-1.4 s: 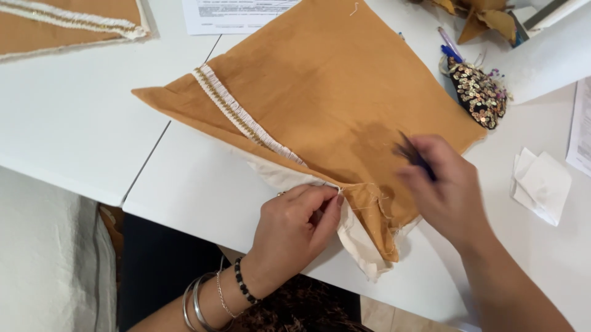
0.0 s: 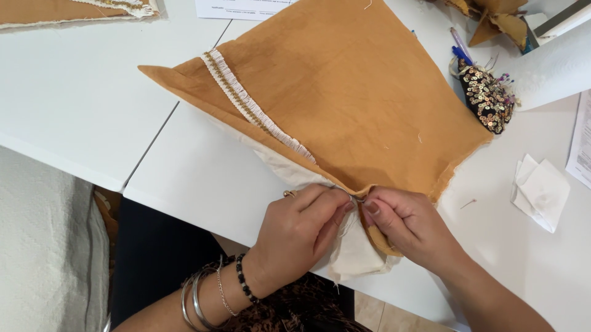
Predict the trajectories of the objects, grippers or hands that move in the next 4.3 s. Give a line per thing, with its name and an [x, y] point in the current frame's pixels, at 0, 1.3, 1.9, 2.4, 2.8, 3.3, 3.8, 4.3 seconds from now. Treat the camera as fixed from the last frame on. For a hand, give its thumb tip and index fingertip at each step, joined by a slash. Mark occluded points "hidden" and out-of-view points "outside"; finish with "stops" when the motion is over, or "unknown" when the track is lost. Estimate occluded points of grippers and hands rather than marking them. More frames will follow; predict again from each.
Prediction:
blue-handled thread snips: [364, 203] [399, 201] [374, 209] [372, 208] [381, 187] [359, 215] [356, 211] [352, 210]
left hand: [344, 207]/[347, 201] [361, 222]/[325, 219] [332, 220]/[324, 227] [335, 221]/[314, 232] [338, 213]/[324, 218] stops
right hand: [368, 201]/[378, 228] [375, 204]/[375, 192] [352, 207]/[346, 197] [362, 199]/[349, 199] [356, 192]/[362, 172] [370, 216]/[355, 232] [364, 211]/[354, 233] [358, 209]/[358, 236]

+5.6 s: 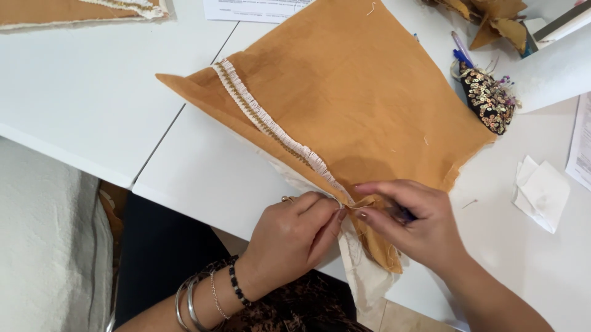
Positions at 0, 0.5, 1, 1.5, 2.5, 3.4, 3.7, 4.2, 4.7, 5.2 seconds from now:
mustard fabric panel with cream lining and trim: [342, 117] [348, 116] [353, 112] [352, 110] [349, 111] [351, 111] [353, 113] [360, 118] [358, 119] [358, 114]
blue-handled thread snips: [399, 210] [394, 192] [405, 198] [398, 202] [365, 200] [351, 202] [403, 202] [387, 192] [398, 206] [414, 179]
left hand: [341, 217]/[333, 219] [333, 217]/[328, 227] [340, 198]/[326, 209] [350, 201]/[339, 204] [346, 204]/[336, 209] [333, 212]/[343, 213] [349, 211]/[339, 216] [341, 230]/[329, 238] [364, 203]/[330, 212] [343, 201]/[346, 201]
right hand: [362, 213]/[359, 192] [366, 185]/[369, 179] [378, 193]/[378, 186] [409, 207]/[375, 210] [374, 199]/[366, 228] [360, 202]/[376, 228] [362, 211]/[364, 189] [363, 193]/[366, 181] [373, 203]/[376, 191] [388, 191]/[402, 164]

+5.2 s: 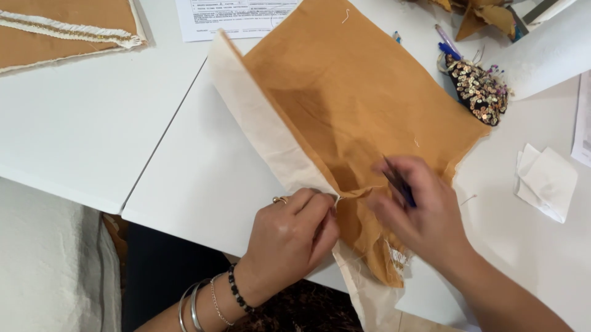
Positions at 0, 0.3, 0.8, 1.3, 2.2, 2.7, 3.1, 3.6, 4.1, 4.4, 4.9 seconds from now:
mustard fabric panel with cream lining and trim: [332, 123] [331, 118] [328, 119] [328, 120] [326, 122] stops
blue-handled thread snips: [399, 183] [354, 215] [354, 208] [354, 207] [354, 217] [354, 207] stops
right hand: [373, 196]/[386, 167] [364, 211]/[355, 235] [363, 204]/[355, 232] [364, 204]/[356, 233] [363, 212]/[356, 237] [364, 206]/[359, 235] [364, 205]/[359, 234] [363, 205]/[358, 234] [356, 208]/[362, 234] [358, 206]/[365, 237] [358, 204]/[369, 236]

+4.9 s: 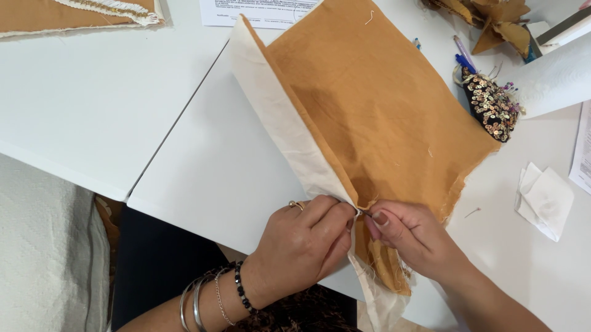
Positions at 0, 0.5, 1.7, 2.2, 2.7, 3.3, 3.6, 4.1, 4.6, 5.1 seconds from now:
mustard fabric panel with cream lining and trim: [349, 124] [348, 125] [355, 138] [357, 148] [359, 147] [357, 135] [364, 128] stops
blue-handled thread snips: [367, 213] [367, 212] [414, 209] [380, 210] [395, 228] [388, 180] [387, 216] [368, 206] [366, 206] [359, 205]
left hand: [348, 222]/[348, 218] [348, 222]/[350, 215] [347, 237]/[349, 233] [326, 264]/[325, 275] [376, 248]/[317, 250] [357, 211]/[346, 221] [352, 208]/[342, 219] [350, 209]/[342, 215] [349, 210]/[341, 216] [357, 215]/[348, 218]
right hand: [377, 211]/[382, 243] [379, 212]/[377, 241] [395, 231]/[382, 205] [362, 213]/[364, 199] [372, 227]/[369, 214] [374, 186]/[379, 168] [401, 217]/[369, 235] [381, 205]/[366, 233] [379, 205]/[364, 232] [371, 207]/[375, 237]

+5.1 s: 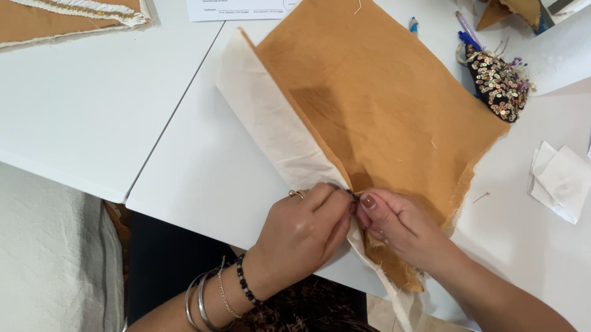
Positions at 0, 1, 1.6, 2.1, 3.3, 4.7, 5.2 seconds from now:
blue-handled thread snips: [356, 197] [386, 210] [401, 212] [386, 221] [372, 208] [363, 206] [416, 216]
left hand: [352, 208]/[343, 211] [347, 215]/[343, 220] [357, 206]/[342, 215] [351, 207]/[351, 207] [351, 209]/[351, 208] [346, 209]/[355, 205] [360, 217]/[359, 213]
right hand: [367, 199]/[373, 229] [363, 210]/[365, 194] [377, 208]/[375, 195] [400, 221]/[369, 241] [385, 209]/[370, 236] [374, 207]/[383, 236] [373, 220]/[374, 191]

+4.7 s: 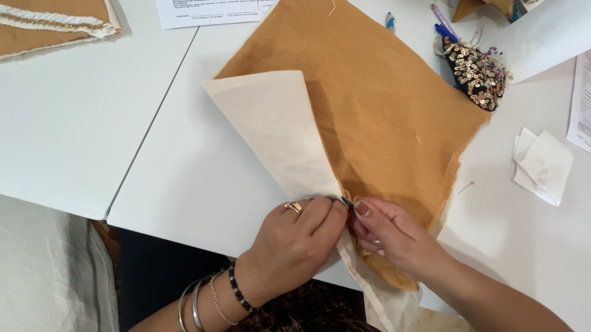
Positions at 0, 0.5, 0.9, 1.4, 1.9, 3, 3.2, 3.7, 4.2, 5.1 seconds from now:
mustard fabric panel with cream lining and trim: [331, 118] [337, 121] [339, 127] [340, 139] [316, 146] [296, 142] [294, 141] [304, 145] [303, 144] [312, 135]
blue-handled thread snips: [349, 205] [401, 213] [369, 198] [382, 241] [334, 203] [358, 207] [347, 206] [339, 199] [349, 191] [372, 169]
left hand: [330, 211]/[339, 206] [343, 218]/[342, 214] [336, 239]/[339, 240] [290, 175]/[301, 193] [213, 193]/[218, 199] [322, 227]/[291, 242] [345, 251]/[285, 250] [323, 228]/[297, 244] [324, 230]/[298, 250] [324, 203]/[306, 224]
right hand: [360, 206]/[370, 234] [359, 219]/[358, 190] [350, 198]/[354, 187] [363, 228]/[362, 222] [337, 210]/[323, 193] [333, 211]/[330, 211] [327, 214]/[325, 221] [325, 209]/[326, 217] [334, 200]/[326, 202] [349, 184]/[361, 151]

